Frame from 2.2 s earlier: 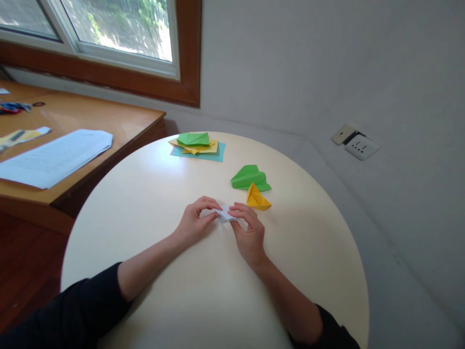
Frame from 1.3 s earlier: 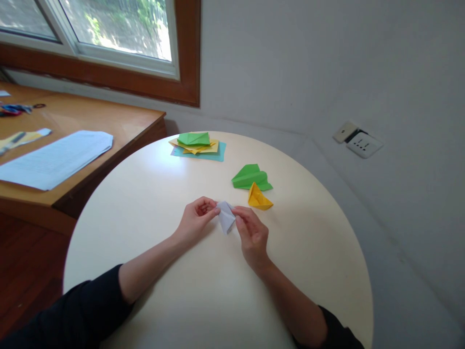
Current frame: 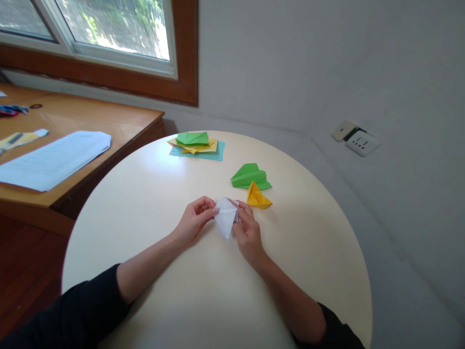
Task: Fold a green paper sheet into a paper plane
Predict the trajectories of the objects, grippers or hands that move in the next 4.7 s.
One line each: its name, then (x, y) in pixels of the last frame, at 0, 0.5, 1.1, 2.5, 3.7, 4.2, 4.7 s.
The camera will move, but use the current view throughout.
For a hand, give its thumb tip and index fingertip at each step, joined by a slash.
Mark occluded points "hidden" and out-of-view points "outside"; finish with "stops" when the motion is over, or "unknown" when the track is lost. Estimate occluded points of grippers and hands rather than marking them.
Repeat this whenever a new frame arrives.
left hand: (221, 210)/(214, 211) (223, 217)/(225, 210) (226, 213)/(222, 207) (212, 202)/(212, 211) (209, 198)/(204, 204) (212, 200)/(214, 201) (215, 215)/(210, 203)
right hand: (232, 222)/(225, 202) (227, 216)/(231, 207) (227, 214)/(225, 215) (232, 216)/(232, 206) (240, 208)/(239, 210) (236, 209)/(235, 205) (233, 213)/(235, 207)

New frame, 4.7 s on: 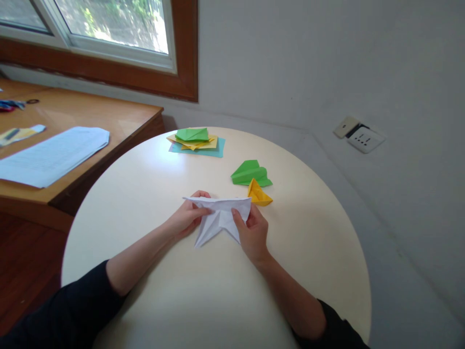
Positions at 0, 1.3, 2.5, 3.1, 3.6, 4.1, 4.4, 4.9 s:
white origami paper: (221, 216) (220, 206) (181, 175) stops
yellow origami paper boat: (259, 194) (259, 194) (259, 194) (259, 194) (259, 194) (259, 194) (256, 205) (233, 227)
left hand: (215, 211)/(210, 200) (194, 188)/(189, 202) (183, 182)/(183, 172) (195, 187)/(190, 173) (193, 188)/(188, 171) (188, 191)/(187, 175) (191, 205)/(190, 184) (195, 236)/(192, 207)
right hand: (233, 210)/(235, 203) (247, 199)/(241, 203) (240, 202)/(237, 203) (240, 202)/(236, 205) (243, 205)/(239, 205) (271, 211)/(265, 197) (270, 215)/(264, 208) (249, 239)/(242, 230)

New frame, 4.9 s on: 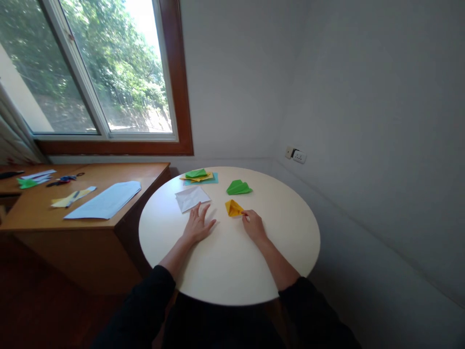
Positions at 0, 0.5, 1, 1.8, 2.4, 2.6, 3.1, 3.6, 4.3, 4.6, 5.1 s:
yellow origami paper boat: (234, 208) (221, 214) (227, 215) (230, 221) (229, 224) (228, 225) (229, 225) (229, 224) (225, 222) (226, 222) (233, 220)
left hand: (214, 219)/(209, 205) (222, 214)/(215, 204) (221, 212)/(221, 210) (226, 214)/(223, 215) (226, 219)/(224, 213) (226, 221)/(225, 213) (227, 223)/(229, 213) (226, 221)/(226, 211) (215, 205)/(226, 213) (215, 205)/(223, 210) (224, 213)/(223, 212)
right hand: (245, 215)/(240, 213) (233, 221)/(228, 218) (237, 216)/(234, 211) (235, 219)/(233, 217) (233, 226)/(228, 217) (231, 226)/(227, 218) (232, 224)/(228, 219) (231, 224)/(227, 221) (226, 229)/(223, 222) (228, 227)/(225, 220) (230, 222)/(229, 217)

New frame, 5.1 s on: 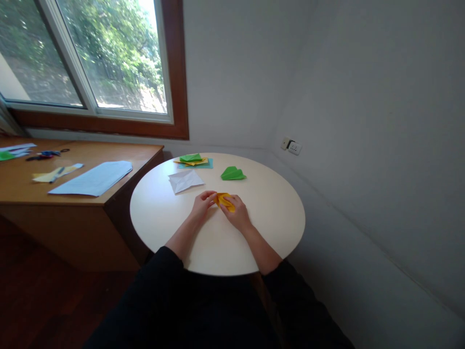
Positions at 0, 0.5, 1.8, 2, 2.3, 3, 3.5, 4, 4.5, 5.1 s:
left hand: (217, 194)/(216, 194) (216, 195)/(215, 196) (218, 196)/(217, 201) (218, 195)/(217, 201) (225, 203)/(221, 200) (224, 209)/(225, 200) (226, 206)/(227, 201) (226, 210)/(228, 199) (228, 210)/(230, 202) (228, 208)/(229, 203)

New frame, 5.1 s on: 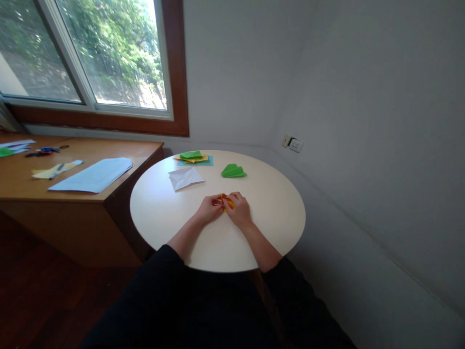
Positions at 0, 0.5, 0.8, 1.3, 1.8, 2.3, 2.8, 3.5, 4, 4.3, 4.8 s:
left hand: (228, 206)/(230, 200) (227, 206)/(229, 199) (225, 206)/(227, 196) (222, 206)/(225, 197) (220, 206)/(225, 198) (227, 205)/(226, 197) (230, 209)/(229, 197) (222, 203)/(224, 195) (217, 201)/(219, 194) (216, 200)/(218, 193) (221, 197)/(220, 197)
right hand: (225, 199)/(225, 199) (226, 199)/(224, 199) (229, 199)/(226, 200) (229, 199)/(226, 200) (225, 201)/(224, 201) (228, 200)/(228, 200) (226, 202)/(227, 202) (228, 200)/(230, 201) (227, 201)/(229, 203) (232, 197)/(233, 199) (239, 193)/(239, 196)

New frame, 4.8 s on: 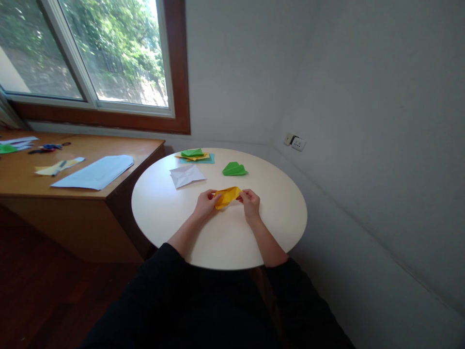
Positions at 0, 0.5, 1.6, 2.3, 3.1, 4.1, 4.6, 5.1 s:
yellow origami paper boat: (227, 197) (221, 195) (220, 196) (218, 196) (220, 199) (226, 195) (224, 197) (224, 201)
left hand: (222, 195)/(221, 195) (220, 194)/(219, 197) (220, 195)/(216, 190) (221, 200)/(218, 193) (221, 204)/(223, 199) (220, 190)/(219, 194) (218, 191)/(220, 188) unknown
right hand: (240, 191)/(240, 194) (220, 203)/(219, 202) (220, 206)/(218, 201) (220, 203)/(222, 206) (228, 199)/(228, 204) (237, 195)/(236, 199) (235, 195)/(235, 200) (229, 195)/(230, 194)

